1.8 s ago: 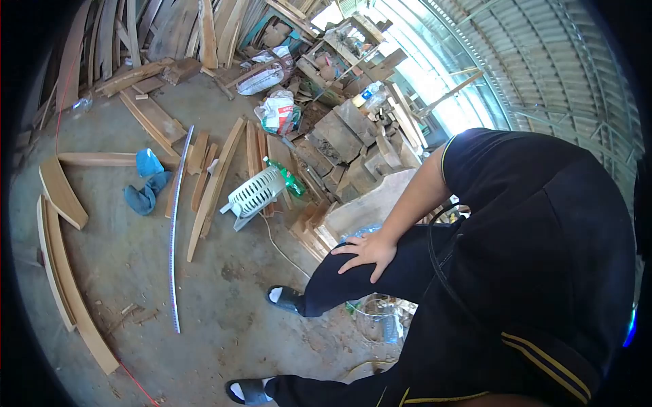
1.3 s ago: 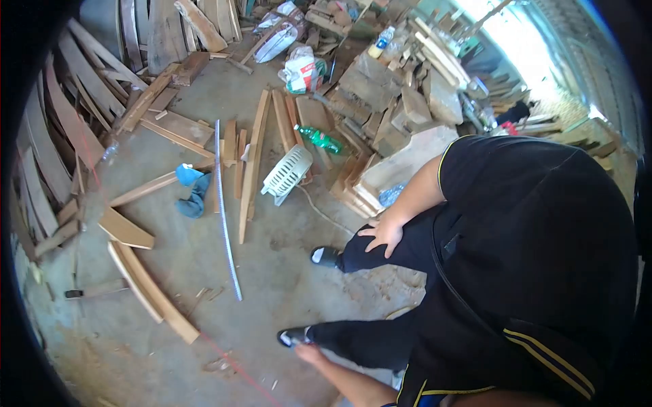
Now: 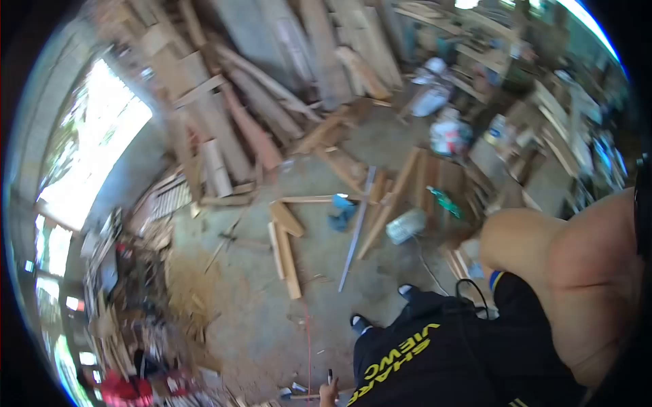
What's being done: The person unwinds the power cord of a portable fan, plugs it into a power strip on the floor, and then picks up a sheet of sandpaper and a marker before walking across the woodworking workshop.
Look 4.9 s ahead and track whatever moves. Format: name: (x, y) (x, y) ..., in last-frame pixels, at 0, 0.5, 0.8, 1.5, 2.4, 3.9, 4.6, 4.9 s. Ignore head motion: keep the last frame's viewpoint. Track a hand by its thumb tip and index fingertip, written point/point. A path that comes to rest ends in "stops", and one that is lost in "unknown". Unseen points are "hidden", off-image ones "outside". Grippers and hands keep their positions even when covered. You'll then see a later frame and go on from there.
black marker pen: (330, 379) (318, 324) (398, 299) (469, 254) hidden hidden hidden hidden
left hand: (332, 362)/(333, 373) (323, 325)/(320, 338) (398, 296)/(388, 307) (465, 260)/(464, 258) (522, 337)/(522, 329) (597, 353)/(592, 356) (623, 301)/(619, 304) (620, 301)/(617, 303)

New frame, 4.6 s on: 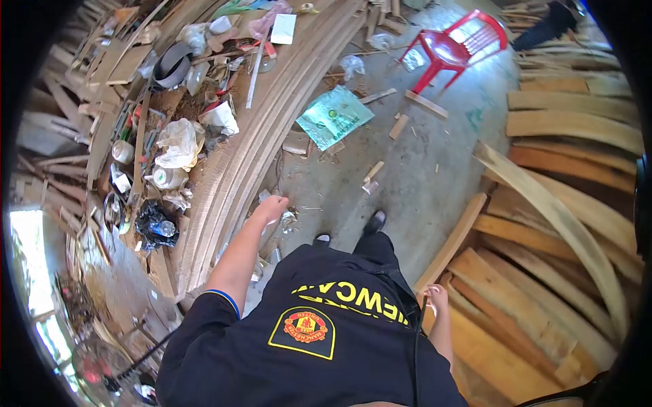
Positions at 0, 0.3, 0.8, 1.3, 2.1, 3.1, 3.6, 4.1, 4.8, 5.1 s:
black marker pen: hidden hidden (329, 99) (356, 54) outside outside outside outside outside outside
pink plastic bag: (267, 19) (267, 19) (267, 19) (267, 19) (267, 19) (267, 19) (271, 17) (238, 14) outside outside
left hand: (287, 200)/(282, 207) (308, 194)/(301, 200) (322, 90)/(327, 95) (344, 45)/(350, 51) outside outside outside outside (254, 33)/(249, 40) (251, 36)/(251, 43)
right hand: (428, 288)/(427, 286) (468, 220)/(464, 222) (471, 104)/(468, 105) (470, 87)/(468, 89) outside outside outside outside outside outside

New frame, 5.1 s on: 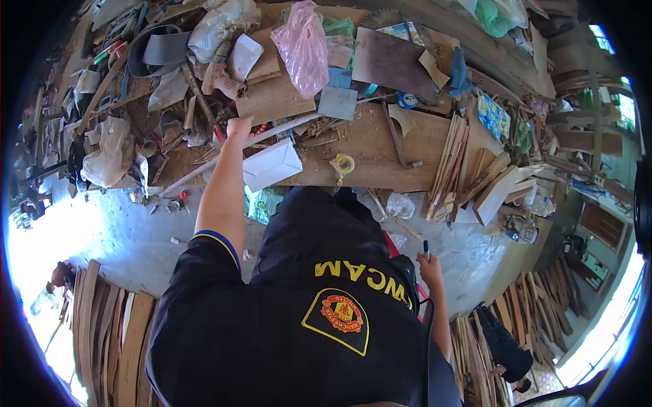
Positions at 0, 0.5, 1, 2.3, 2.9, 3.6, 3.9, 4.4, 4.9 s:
black marker pen: (426, 249) (417, 252) (414, 248) (412, 258) (396, 291) (386, 300) (381, 300) (380, 304) (397, 297)
grey square sandpaper sheet: (337, 103) (337, 103) (337, 103) (337, 103) (342, 102) (341, 97) (357, 168) (362, 162) (375, 164)
thin brown plywood board: (271, 92) (273, 90) (235, 29) (275, 87) stops
left hand: (251, 116)/(247, 121) (252, 108)/(250, 112) (197, 42)/(210, 45) (281, 120)/(282, 129) (354, 131)/(351, 114) (332, 110)/(330, 111) (349, 159)/(348, 155) (359, 160)/(359, 156) (362, 177)/(369, 178)
right hand: (418, 253)/(419, 260) (410, 256)/(412, 263) (407, 252)/(411, 258) (406, 260)/(409, 264) (389, 291)/(386, 295) (377, 299)/(375, 303) (374, 297)/(370, 300) (372, 303)/(369, 306) (390, 298)/(387, 300)

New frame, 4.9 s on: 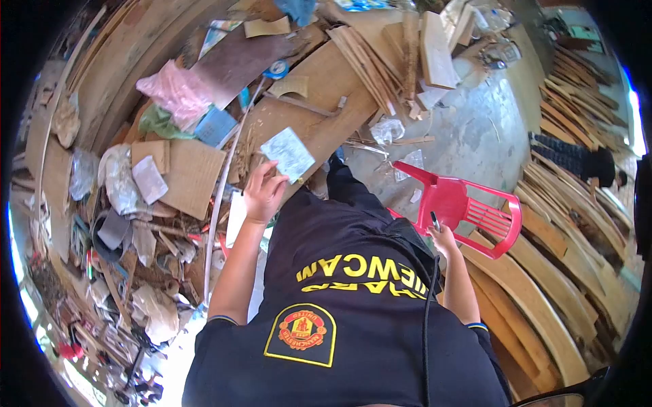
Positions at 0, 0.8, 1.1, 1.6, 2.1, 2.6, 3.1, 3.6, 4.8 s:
black marker pen: (435, 221) (414, 233) (426, 201) (447, 151) (458, 160) (458, 162) (469, 151) (497, 117) (501, 105)
grey square sandpaper sheet: (287, 155) (258, 175) (222, 203) (271, 178) (344, 137) (329, 181) (334, 249) (384, 192) (434, 183)
left hand: (283, 179)/(286, 176) (246, 162)/(244, 150) (210, 180)/(213, 174) (285, 144)/(306, 144) (372, 126)/(363, 120) (336, 177)/(335, 175) (336, 258)/(329, 266) (391, 181)/(388, 195) (443, 176)/(435, 186)
right hand: (428, 227)/(429, 229) (408, 240)/(410, 239) (422, 209)/(425, 210) (446, 158)/(445, 159) (457, 165)/(456, 167) (459, 170)/(458, 169) (471, 159)/(470, 157) (496, 116)/(493, 126) (498, 95)/(504, 110)

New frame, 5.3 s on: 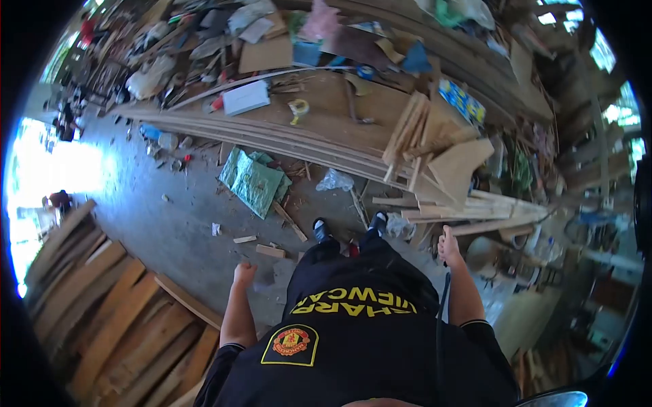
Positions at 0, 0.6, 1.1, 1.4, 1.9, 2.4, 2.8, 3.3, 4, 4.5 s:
black marker pen: (445, 242) (398, 188) (339, 150) (288, 142) (221, 163) hidden hidden hidden hidden hidden
grey square sandpaper sheet: (262, 275) (268, 274) (244, 273) (232, 284) (216, 298) (204, 309) (139, 275) (141, 285) (120, 270) (98, 241)
left hand: (257, 266)/(252, 271) (259, 272)/(258, 277) (238, 270)/(236, 283) (247, 298)/(248, 309) (214, 313)/(216, 321) (197, 305)/(198, 311) (134, 275)/(137, 279) (137, 282)/(137, 288) (117, 271)/(120, 271) (95, 233)/(98, 238)
right hand: (445, 224)/(446, 244) (384, 173)/(385, 182) (334, 150)/(342, 151) (282, 145)/(291, 143) (214, 166)/(229, 163) (192, 170)/(206, 168) (161, 164)/(172, 163) (145, 184)/(155, 184) (117, 195)/(126, 194) (124, 180)/(133, 182)

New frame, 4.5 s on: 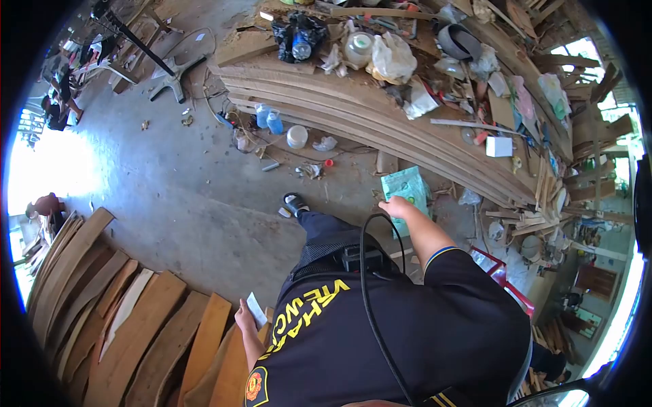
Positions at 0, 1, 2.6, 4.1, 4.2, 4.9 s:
black marker pen: hidden hidden (163, 30) (225, 23) (226, 19) outside
grey square sandpaper sheet: (256, 309) (117, 161) (156, 37) (218, 25) (219, 22) outside
left hand: (239, 297)/(250, 305) (114, 157)/(116, 154) (108, 124)/(109, 128) (170, 7)/(171, 10) (178, 2)/(178, 4) outside
right hand: (378, 204)/(389, 207) (118, 141)/(128, 135) (157, 32)/(164, 33) (219, 22)/(224, 26) (221, 19)/(226, 22) outside

